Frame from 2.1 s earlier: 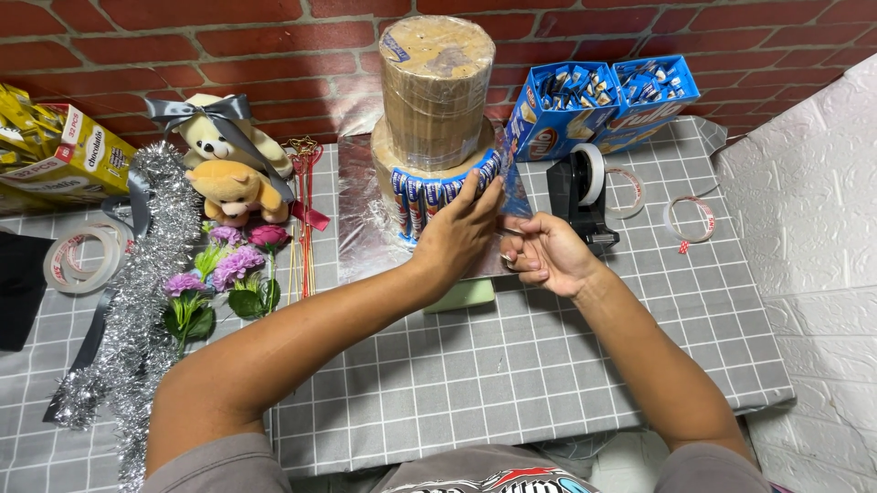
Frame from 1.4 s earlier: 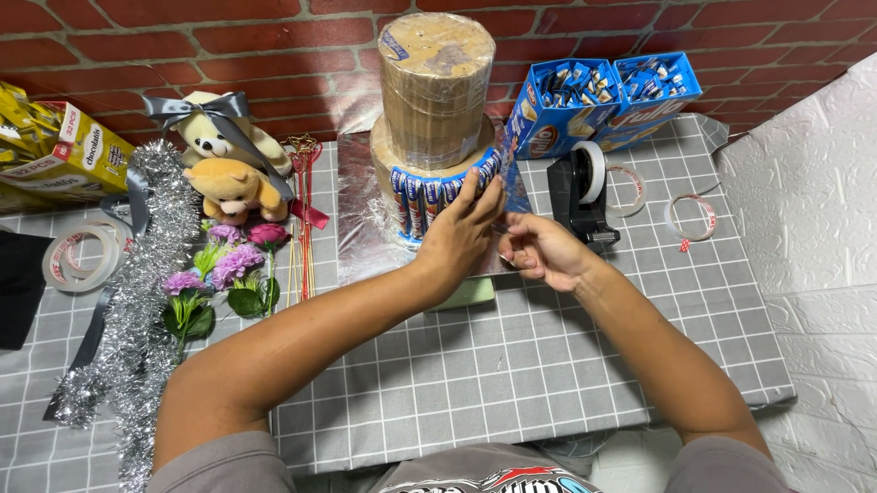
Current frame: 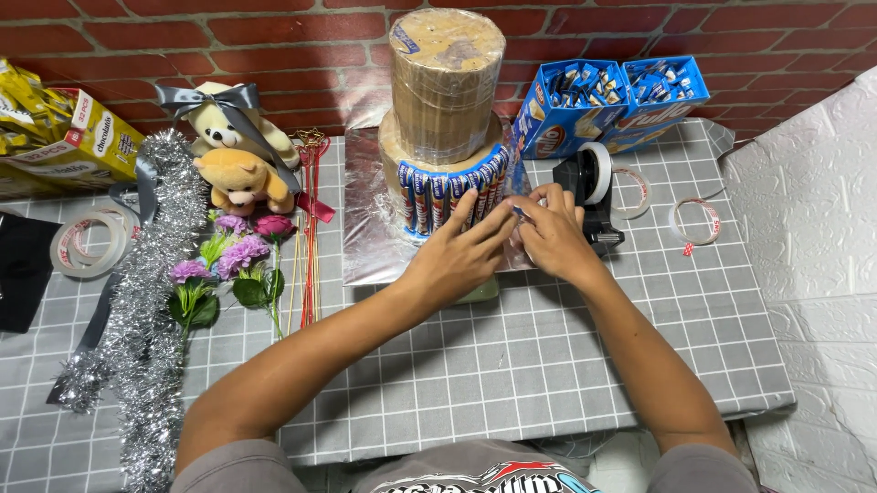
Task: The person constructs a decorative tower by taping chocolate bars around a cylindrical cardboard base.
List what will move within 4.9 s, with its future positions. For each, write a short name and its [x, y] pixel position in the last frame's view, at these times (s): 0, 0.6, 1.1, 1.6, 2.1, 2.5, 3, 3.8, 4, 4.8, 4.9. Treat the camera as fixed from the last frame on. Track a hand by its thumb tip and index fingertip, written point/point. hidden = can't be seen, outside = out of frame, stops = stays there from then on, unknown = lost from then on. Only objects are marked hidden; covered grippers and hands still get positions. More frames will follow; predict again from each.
left hand: [482, 255]/[501, 239] [357, 231]/[374, 204] [356, 231]/[365, 224] [351, 236]/[372, 226] [351, 212]/[363, 203] [364, 188]/[373, 189] [364, 191]/[372, 189] [362, 195]/[374, 188] [362, 195]/[374, 188] [357, 199]/[378, 177] [355, 199]/[373, 172]

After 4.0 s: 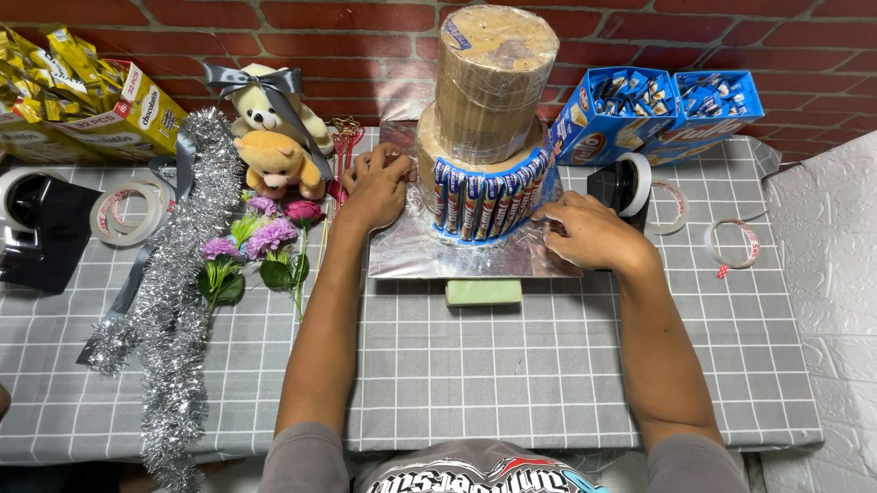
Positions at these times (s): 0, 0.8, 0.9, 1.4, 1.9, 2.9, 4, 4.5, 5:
left hand: [399, 184]/[410, 178] [394, 187]/[416, 167] [392, 188]/[412, 162] [413, 241]/[407, 248] [463, 270]/[461, 260] [461, 287]/[461, 248] [413, 86]/[455, 80] [427, 171]/[457, 90] [447, 171]/[458, 88]
right hand: [551, 237]/[540, 218] [549, 237]/[538, 219] [549, 237]/[538, 219] [541, 251]/[524, 235] [523, 258]/[505, 241] [501, 263]/[480, 244] [572, 116]/[545, 94] [526, 138]/[544, 102] [578, 107]/[561, 96]

